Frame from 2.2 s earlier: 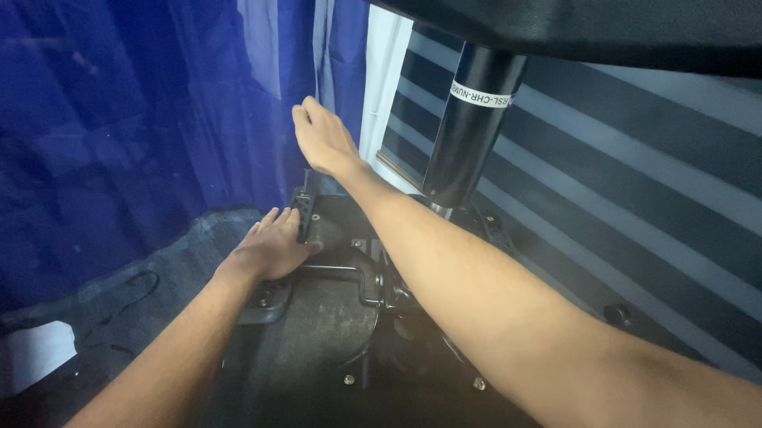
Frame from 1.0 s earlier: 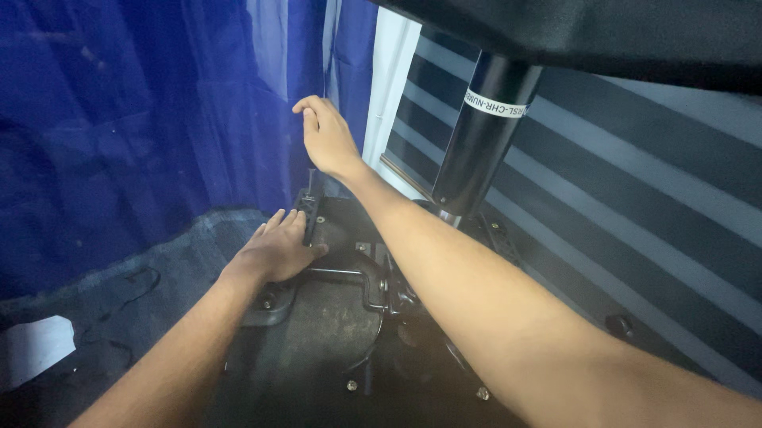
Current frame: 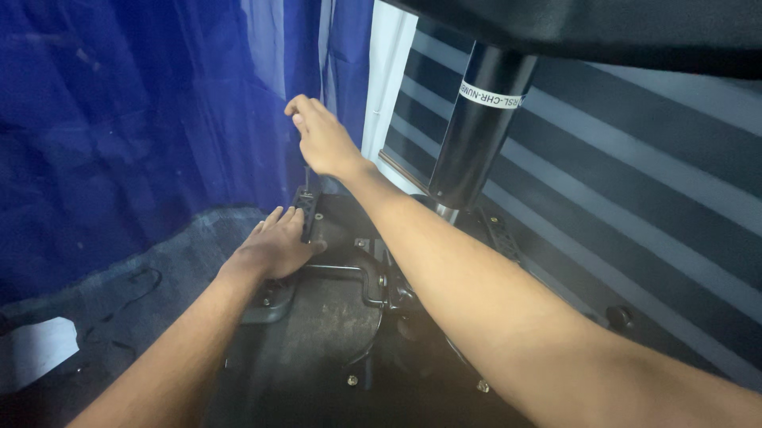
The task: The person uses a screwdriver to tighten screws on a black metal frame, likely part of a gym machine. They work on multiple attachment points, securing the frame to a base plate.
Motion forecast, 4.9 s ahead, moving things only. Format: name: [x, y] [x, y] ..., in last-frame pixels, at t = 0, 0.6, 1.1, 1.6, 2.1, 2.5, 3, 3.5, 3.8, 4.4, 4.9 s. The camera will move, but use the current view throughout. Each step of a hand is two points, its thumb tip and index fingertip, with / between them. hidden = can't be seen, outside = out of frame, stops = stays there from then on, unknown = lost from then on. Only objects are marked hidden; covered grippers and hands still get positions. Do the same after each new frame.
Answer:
right hand: [294, 114]/[290, 109] [305, 106]/[296, 98] [310, 108]/[310, 115] [301, 114]/[305, 110] [315, 102]/[314, 108] [302, 107]/[301, 112] [301, 117]/[301, 116] [311, 105]/[302, 108] [294, 117]/[299, 114] [303, 117]/[297, 110] [307, 107]/[316, 116]

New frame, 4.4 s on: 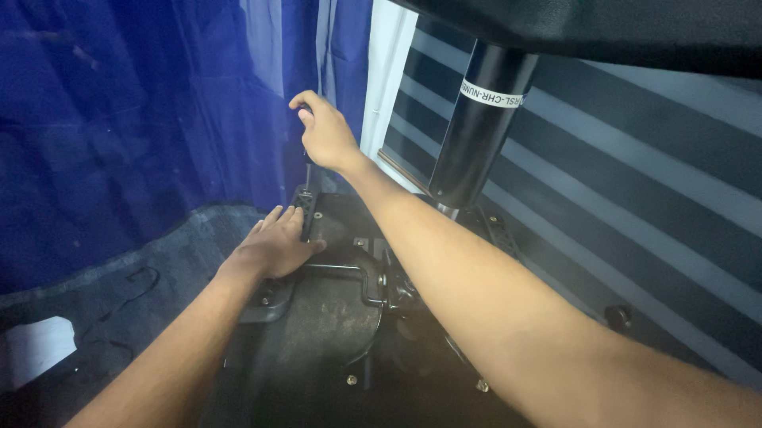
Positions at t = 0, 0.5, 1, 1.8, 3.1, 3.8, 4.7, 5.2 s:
right hand: [302, 115]/[297, 108] [306, 105]/[315, 114] [297, 108]/[294, 110] [303, 107]/[299, 111] [299, 112]/[298, 103] [303, 108]/[291, 91] [301, 108]/[301, 103] [308, 103]/[302, 102]

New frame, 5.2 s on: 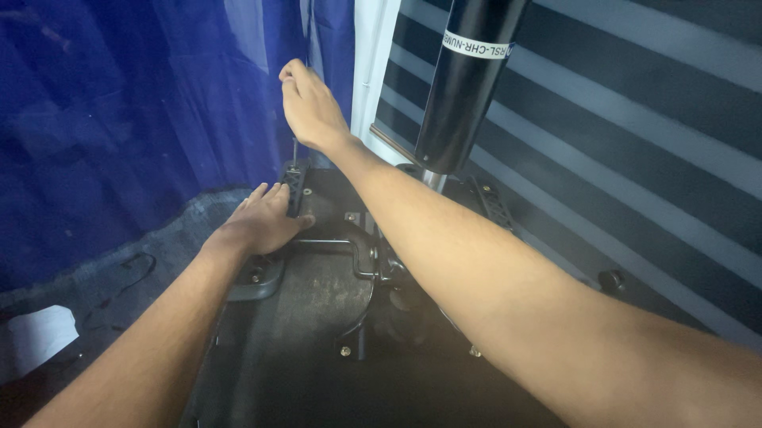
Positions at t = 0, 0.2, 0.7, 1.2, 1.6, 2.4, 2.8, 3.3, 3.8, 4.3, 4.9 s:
right hand: [292, 77]/[285, 76] [294, 74]/[283, 73] [285, 78]/[282, 74] [288, 76]/[275, 69] [289, 71]/[291, 81] [297, 73]/[296, 80] [295, 79]/[289, 67] [277, 89]/[296, 95] [294, 80]/[285, 82] [280, 93]/[285, 88] [283, 86]/[280, 73]

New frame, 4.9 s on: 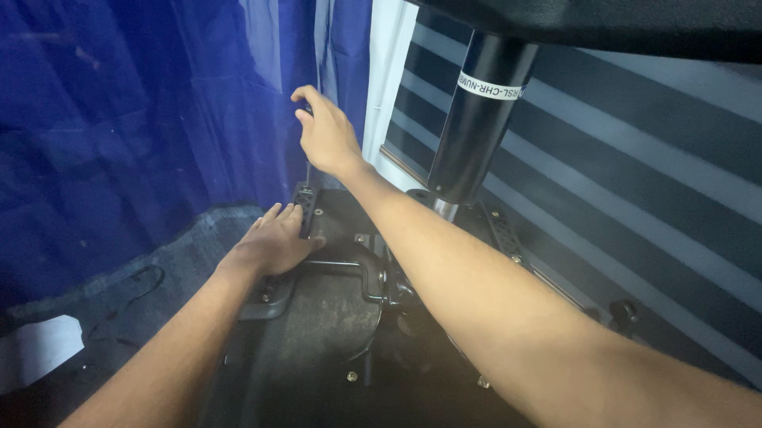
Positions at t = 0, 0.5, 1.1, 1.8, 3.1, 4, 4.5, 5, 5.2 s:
right hand: [298, 110]/[296, 98] [306, 96]/[302, 95] [304, 104]/[293, 98] [307, 103]/[306, 104] [303, 108]/[292, 99] [309, 116]/[297, 100] [289, 123]/[302, 113] [289, 115]/[297, 99] [299, 110]/[301, 112]

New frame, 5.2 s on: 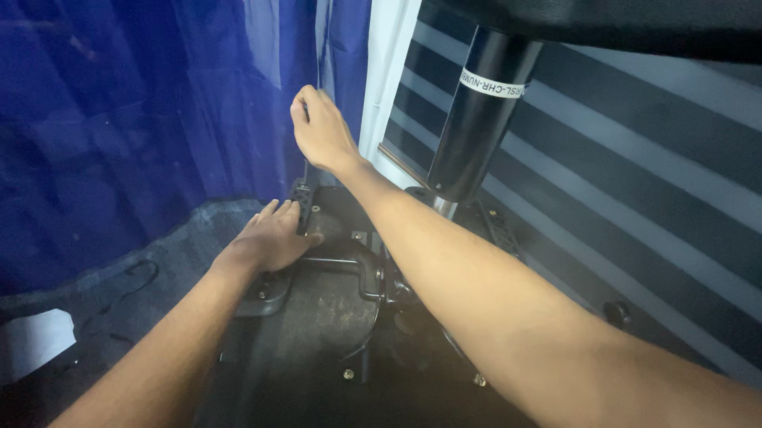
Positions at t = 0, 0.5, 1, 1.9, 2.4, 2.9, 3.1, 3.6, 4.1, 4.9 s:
right hand: [298, 106]/[300, 107] [293, 110]/[299, 107] [289, 108]/[292, 108] [290, 103]/[301, 105] [290, 111]/[280, 105] [288, 109]/[289, 108] [293, 106]/[303, 106] [301, 107]/[289, 86] [293, 108]/[290, 103] [301, 107]/[308, 102]

